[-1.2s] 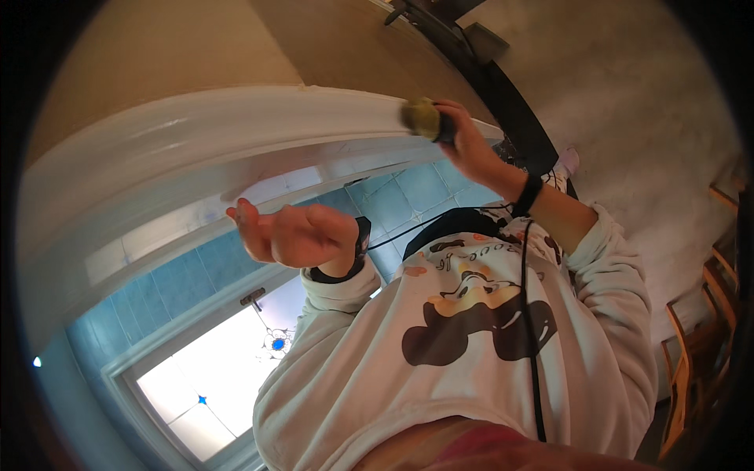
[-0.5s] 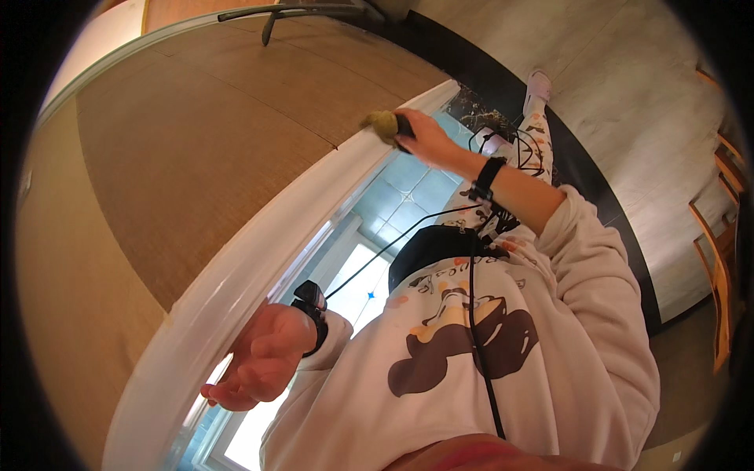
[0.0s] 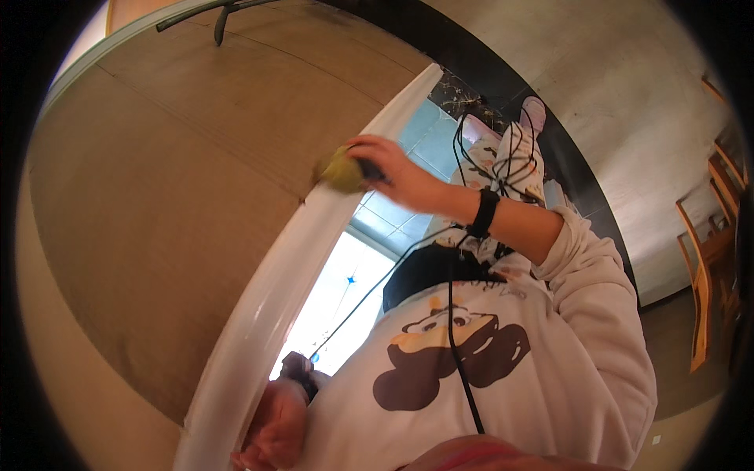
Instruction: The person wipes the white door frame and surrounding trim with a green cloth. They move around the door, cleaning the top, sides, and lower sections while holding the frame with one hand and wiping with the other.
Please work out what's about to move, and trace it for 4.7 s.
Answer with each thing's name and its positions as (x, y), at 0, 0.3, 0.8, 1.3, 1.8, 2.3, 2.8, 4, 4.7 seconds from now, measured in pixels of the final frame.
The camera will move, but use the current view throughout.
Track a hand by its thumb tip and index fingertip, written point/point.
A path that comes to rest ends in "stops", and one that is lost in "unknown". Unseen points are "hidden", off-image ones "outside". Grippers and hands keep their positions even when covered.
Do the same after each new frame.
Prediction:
green and dark gray cleaning cloth: (348, 171) (400, 108) (412, 104) (423, 93) (414, 92) (427, 94) (433, 74) (411, 118) (379, 144)
left hand: (267, 437)/(249, 437) (261, 450)/(242, 452) (224, 440)/(209, 445) (214, 432)/(201, 440) (209, 461)/outside (229, 430)/(212, 446) (238, 443)/(217, 449) (238, 447)/(219, 450) (233, 441)/(214, 441)
right hand: (363, 187)/(347, 155) (413, 117)/(406, 96) (424, 112)/(412, 93) (432, 101)/(423, 85) (430, 98)/(415, 86) (444, 93)/(419, 74) (445, 81)/(431, 66) (424, 116)/(414, 112) (403, 151)/(378, 137)

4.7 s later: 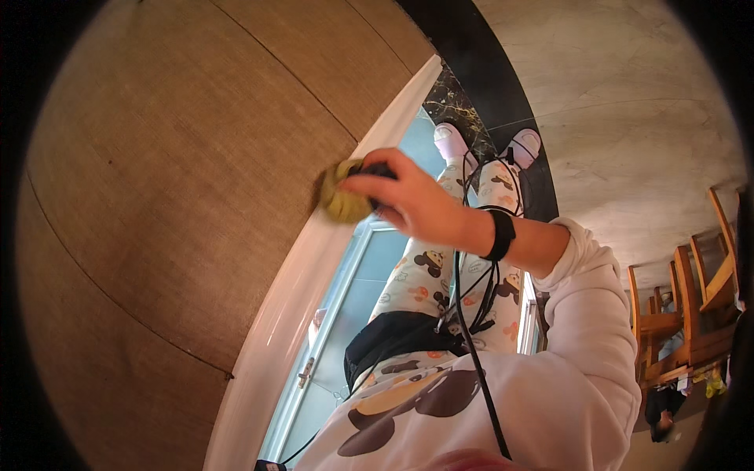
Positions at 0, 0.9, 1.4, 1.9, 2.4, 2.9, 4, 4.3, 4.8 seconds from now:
green and dark gray cleaning cloth: (350, 192) (431, 94) (556, 86) (432, 66) (434, 73) (453, 54) (439, 69) (366, 110) (281, 346)
right hand: (379, 205)/(351, 188) (435, 99)/(421, 82) (557, 85)/(560, 60) (437, 77)/(433, 60) (445, 80)/(432, 62) (457, 64)/(456, 48) (446, 76)/(436, 61) (386, 117)/(359, 102) (322, 342)/(276, 361)

